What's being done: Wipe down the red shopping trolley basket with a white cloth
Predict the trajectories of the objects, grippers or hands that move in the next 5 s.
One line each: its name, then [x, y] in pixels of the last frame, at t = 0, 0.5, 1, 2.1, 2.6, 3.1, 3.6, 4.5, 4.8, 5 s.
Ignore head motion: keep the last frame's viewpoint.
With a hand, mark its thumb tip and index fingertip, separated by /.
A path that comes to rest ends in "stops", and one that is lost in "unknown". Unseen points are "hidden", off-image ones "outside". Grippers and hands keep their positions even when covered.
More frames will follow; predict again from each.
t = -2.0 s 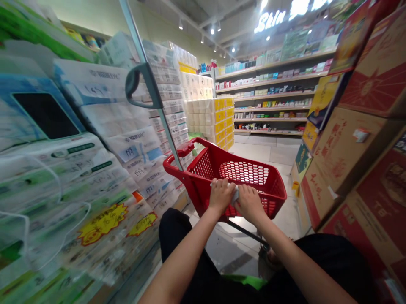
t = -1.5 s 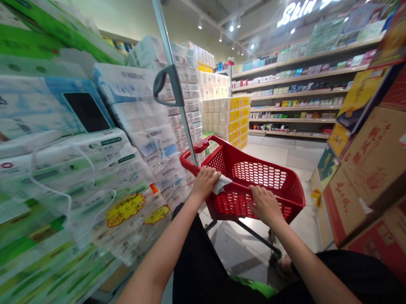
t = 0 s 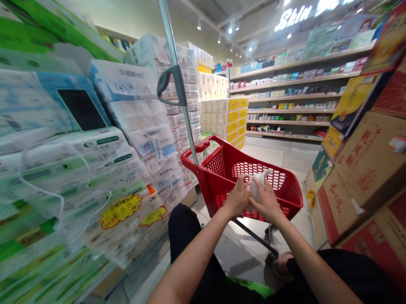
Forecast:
red shopping trolley: [242, 184] [242, 184] [240, 182] [240, 184] [234, 180] [231, 183] [235, 183] stops
white cloth: [258, 184] [239, 192] [248, 196] [282, 205] [253, 188] [267, 188] [262, 194] [274, 198] [252, 193] [251, 194]
left hand: [247, 188]/[251, 177] [231, 190]/[230, 182] [228, 191]/[230, 179] [230, 184]/[229, 183] [232, 181]/[231, 180] [235, 188]/[234, 186] [243, 190]/[241, 187] [242, 190]/[240, 186] stops
right hand: [250, 197]/[253, 179] [237, 190]/[242, 185] [251, 194]/[255, 192] [286, 203]/[282, 196] [255, 189]/[254, 177] [267, 191]/[267, 184] [262, 193]/[262, 187] [281, 194]/[280, 190] [245, 196]/[242, 194] [255, 195]/[252, 191]

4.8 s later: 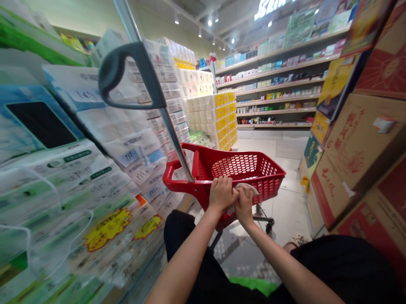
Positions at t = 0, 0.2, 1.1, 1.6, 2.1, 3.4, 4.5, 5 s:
white cloth: [245, 191] [244, 192] [244, 186] [271, 182] [253, 185] [228, 190] [196, 185] [215, 187]
left hand: [234, 189]/[232, 186] [231, 189]/[230, 186] [231, 190]/[229, 187] [228, 191]/[227, 188] [226, 191]/[225, 188] [217, 175]/[221, 172] [206, 185]/[206, 183] [235, 185]/[231, 186]
right hand: [238, 196]/[235, 193] [248, 192]/[245, 189] [247, 183]/[243, 177] [270, 178]/[269, 174] [255, 180]/[254, 176] [238, 182]/[236, 178] [247, 192]/[245, 178] [247, 196]/[248, 182]

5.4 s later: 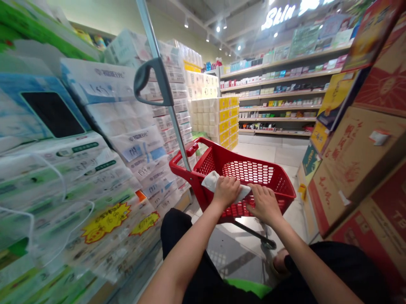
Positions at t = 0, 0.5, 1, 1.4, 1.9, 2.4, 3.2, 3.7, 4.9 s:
red shopping trolley: [232, 182] [236, 179] [228, 180] [223, 176] [229, 178] [232, 181] [228, 179] stops
white cloth: [222, 186] [232, 188] [199, 173] [226, 194] [214, 187] [208, 179] [216, 205] [218, 212] [225, 210]
left hand: [242, 186]/[237, 187] [248, 191]/[245, 190] [213, 174]/[214, 173] [245, 201]/[244, 198] [223, 187]/[225, 187] [218, 183]/[220, 185] [247, 210]/[250, 199] [214, 212]/[216, 199] [225, 209]/[223, 203]
right hand: [249, 202]/[249, 186] [258, 205]/[257, 183] [256, 211]/[264, 210] [249, 206]/[248, 204] [241, 222]/[238, 210] [251, 211]/[255, 209] [246, 209]/[245, 205] [241, 210]/[246, 208] [249, 212]/[250, 204]

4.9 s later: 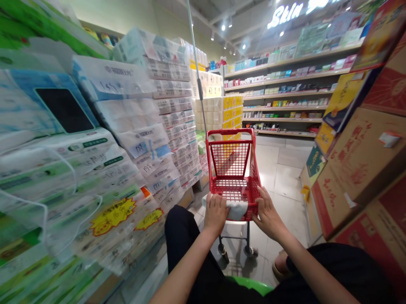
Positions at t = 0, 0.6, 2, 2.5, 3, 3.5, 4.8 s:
white cloth: [228, 208] [250, 199] [244, 212] [245, 214] [243, 201] [242, 218] [249, 192]
left hand: [228, 207]/[227, 201] [236, 202]/[237, 188] [231, 195]/[229, 199] [228, 203]/[226, 206] [230, 201]/[228, 204] [239, 204]/[237, 202] [236, 206]/[234, 206]
right hand: [253, 211]/[253, 203] [247, 208]/[253, 187] [247, 208]/[241, 202] [248, 208]/[238, 201] [245, 200]/[239, 192] [245, 213]/[238, 203] [254, 190]/[248, 183]

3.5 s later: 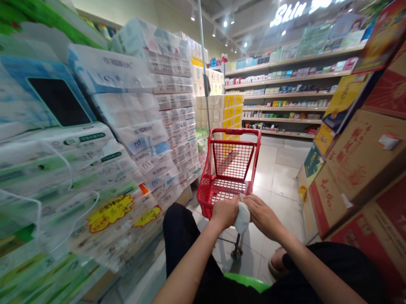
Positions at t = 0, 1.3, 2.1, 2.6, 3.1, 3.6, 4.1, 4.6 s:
red shopping trolley: [229, 178] [234, 179] [235, 179] [234, 179] [232, 177] [232, 178] [232, 179] [238, 180]
white cloth: [242, 217] [250, 192] [241, 208] [250, 189] [256, 193] [254, 186] [240, 208] [231, 211]
left hand: [239, 204]/[237, 201] [236, 205]/[234, 205] [235, 207]/[235, 206] [234, 208]/[232, 210] [231, 208]/[230, 210] [230, 207]/[229, 209] [225, 207]/[226, 208] [220, 203]/[221, 204]
right hand: [246, 212]/[239, 202] [254, 189]/[249, 183] [240, 211]/[240, 209] [255, 189]/[250, 183] [251, 191]/[243, 182] [238, 198]/[235, 199] [234, 217]/[233, 204] [224, 223]/[229, 214]

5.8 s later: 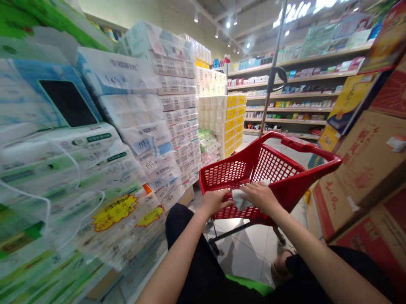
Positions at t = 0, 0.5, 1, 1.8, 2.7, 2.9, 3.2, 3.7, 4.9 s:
white cloth: [246, 195] [273, 188] [246, 197] [286, 186] [271, 188] [266, 187] [256, 187] [288, 183] [256, 186]
left hand: [234, 202]/[227, 196] [231, 195]/[226, 195] [232, 198]/[228, 197] [233, 197]/[228, 198] [228, 191]/[228, 192] [238, 192]/[239, 186] [236, 197]/[241, 183] [239, 201]/[242, 182] [245, 198]/[245, 183]
right hand: [242, 195]/[243, 191] [266, 188]/[270, 186] [239, 198]/[241, 194] [277, 187]/[274, 179] [268, 187]/[268, 182] [262, 186]/[263, 182] [254, 188]/[248, 179] [285, 186]/[279, 172] [252, 197]/[246, 184]

